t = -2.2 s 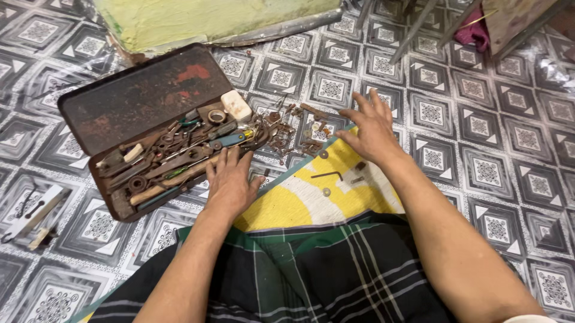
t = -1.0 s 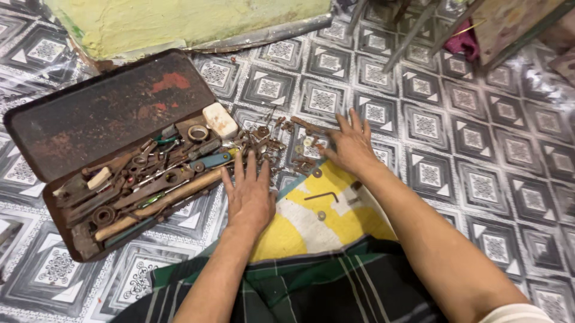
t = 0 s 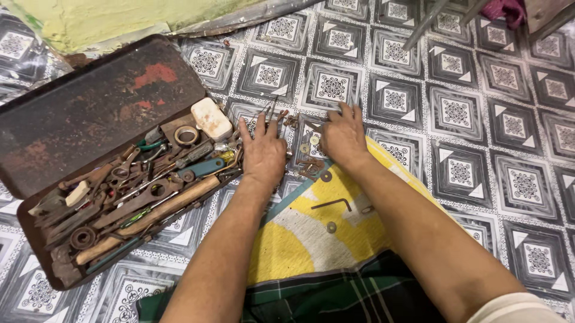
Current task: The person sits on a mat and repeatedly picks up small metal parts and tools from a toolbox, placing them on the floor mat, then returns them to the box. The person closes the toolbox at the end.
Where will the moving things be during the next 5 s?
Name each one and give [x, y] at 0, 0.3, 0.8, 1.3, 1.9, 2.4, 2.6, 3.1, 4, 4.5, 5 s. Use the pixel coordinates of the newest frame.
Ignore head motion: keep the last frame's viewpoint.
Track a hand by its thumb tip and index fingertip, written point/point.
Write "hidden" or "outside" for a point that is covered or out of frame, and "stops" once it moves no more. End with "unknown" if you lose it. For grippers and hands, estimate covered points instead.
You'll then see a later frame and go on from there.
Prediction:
rusty flat metal bar: [315, 127] [309, 125] [240, 158] [168, 192] stops
L-shaped hex key: [332, 203] [332, 203] [332, 203] [332, 203] [332, 203] [332, 203] [332, 203] [321, 211] hidden hidden hidden
left hand: [275, 153]/[278, 154] [270, 158]/[272, 158] [106, 206]/[108, 194] [123, 211]/[116, 182] [199, 234]/[180, 197] [255, 201]/[251, 184] [258, 202]/[254, 189] [252, 211]/[253, 210] [98, 203]/[79, 171] [84, 209]/[52, 184] [37, 191]/[30, 173]
right hand: [325, 135]/[330, 135] [320, 134]/[324, 129] [189, 172]/[190, 165] [208, 179]/[200, 160] [375, 178]/[377, 153] [344, 191]/[342, 158] [336, 209]/[328, 183] [336, 214]/[337, 207] [176, 157]/[185, 150] [208, 161]/[209, 141] [247, 189]/[244, 141]

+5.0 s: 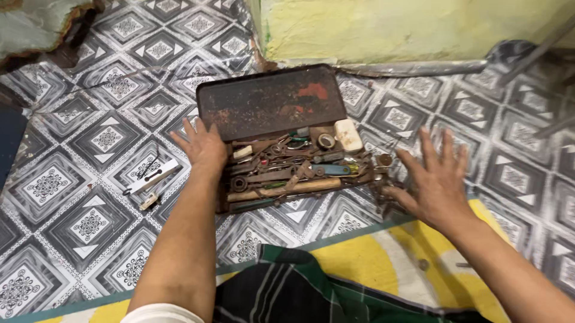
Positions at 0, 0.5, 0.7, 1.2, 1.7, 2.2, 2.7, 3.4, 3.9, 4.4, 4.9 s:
left hand: [215, 139]/[214, 125] [214, 141]/[210, 134] [208, 138]/[205, 130] [228, 138]/[225, 142] [330, 174]/[313, 137] [350, 228]/[343, 191] [362, 233]/[356, 191] [378, 185]/[381, 170] [384, 173]/[379, 168] [389, 179]/[384, 177] [333, 165]/[330, 164]
right hand: [387, 193]/[400, 152] [334, 175]/[341, 143] [333, 175]/[339, 144] [332, 177]/[338, 142] [391, 201]/[405, 157] [449, 230]/[471, 191] [448, 222]/[469, 181] [416, 175]/[407, 152] [400, 163]/[394, 150] [409, 171]/[401, 160] [380, 162]/[380, 155]

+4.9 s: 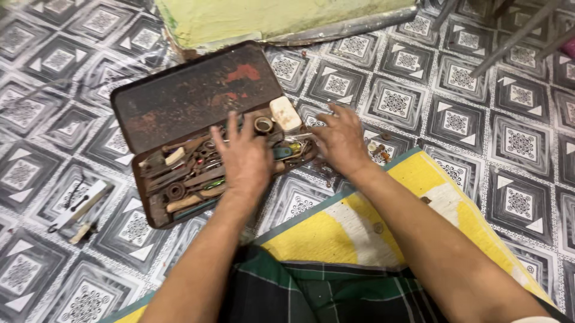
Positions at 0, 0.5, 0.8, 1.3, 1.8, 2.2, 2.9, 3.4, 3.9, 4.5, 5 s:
thin silver metal rod: hidden hidden hidden hidden hidden hidden hidden hidden [234, 155] [232, 168] [231, 178]
left hand: [265, 153]/[262, 153] [206, 170]/[202, 166] [258, 165]/[256, 156] [325, 143]/[325, 139] [340, 135]/[334, 131] [335, 134]/[330, 130] [331, 136]/[326, 129] [285, 140]/[283, 126] [179, 177]/[172, 157] [230, 176]/[211, 144] [317, 196]/[304, 161]
right hand: [314, 140]/[312, 132] [263, 161]/[258, 150] [349, 138]/[346, 128] [349, 138]/[357, 131] [348, 128]/[350, 126] [352, 134]/[348, 121] [348, 136]/[351, 131] [343, 128]/[349, 123] [253, 154]/[258, 148] [270, 167]/[271, 131] [395, 168]/[412, 130]

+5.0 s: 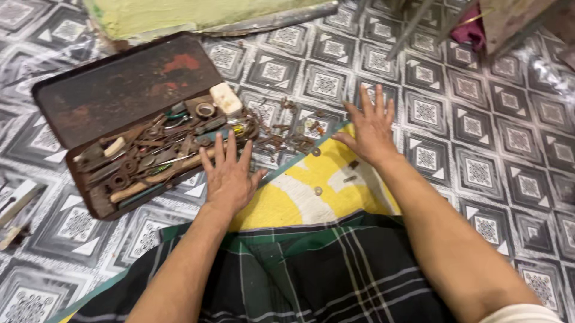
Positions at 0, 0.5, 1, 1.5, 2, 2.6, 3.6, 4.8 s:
left hand: [266, 171]/[250, 140] [264, 179]/[253, 150] [260, 176]/[248, 147] [208, 151]/[189, 124] [163, 167]/[131, 135] [263, 158]/[250, 125] [269, 182]/[272, 158] [244, 162]/[239, 132]
right hand: [334, 139]/[345, 104] [277, 144]/[284, 122] [282, 136]/[285, 133] [241, 125]/[240, 119] [183, 121]/[176, 110] [320, 150]/[323, 116] [281, 161]/[281, 137] [255, 134]/[258, 122]

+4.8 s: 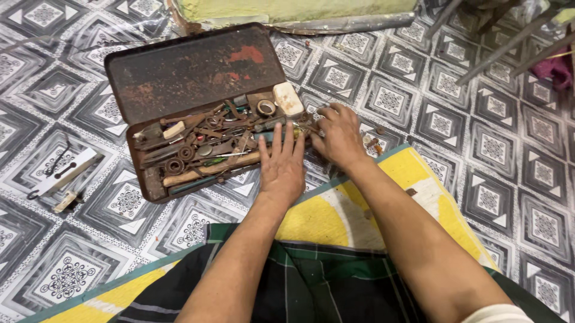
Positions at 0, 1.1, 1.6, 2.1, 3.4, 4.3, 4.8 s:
left hand: [299, 165]/[300, 133] [315, 179]/[321, 152] [355, 171]/[359, 150] [365, 168]/[360, 149] [330, 137]/[328, 136] [289, 135]/[281, 103] [330, 176]/[319, 141]
right hand: [314, 137]/[319, 126] [366, 170]/[375, 144] [364, 174]/[370, 149] [367, 172]/[374, 154] [338, 139]/[340, 128] [313, 143]/[324, 105] [388, 163]/[403, 128]

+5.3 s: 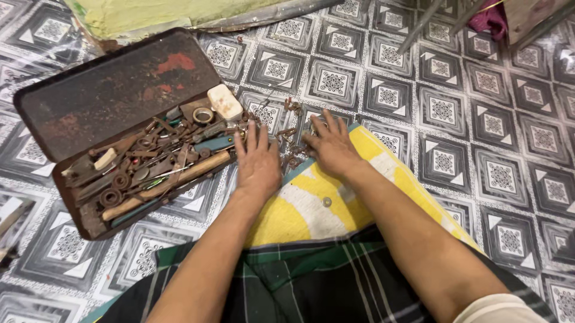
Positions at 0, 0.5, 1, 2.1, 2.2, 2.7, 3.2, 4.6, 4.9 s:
left hand: [274, 160]/[274, 140] [287, 134]/[282, 127] [289, 139]/[286, 137] [134, 154]/[133, 139] [138, 149]/[130, 135] [247, 178]/[236, 151] [320, 199]/[318, 186] [177, 173]/[175, 166] [181, 162]/[168, 146]
right hand: [309, 154]/[303, 137] [315, 150]/[308, 144] [313, 150]/[311, 144] [190, 137]/[185, 122] [209, 133]/[208, 124] [367, 147]/[363, 134] [364, 173]/[360, 157] [212, 154]/[209, 143] [238, 144]/[233, 130]

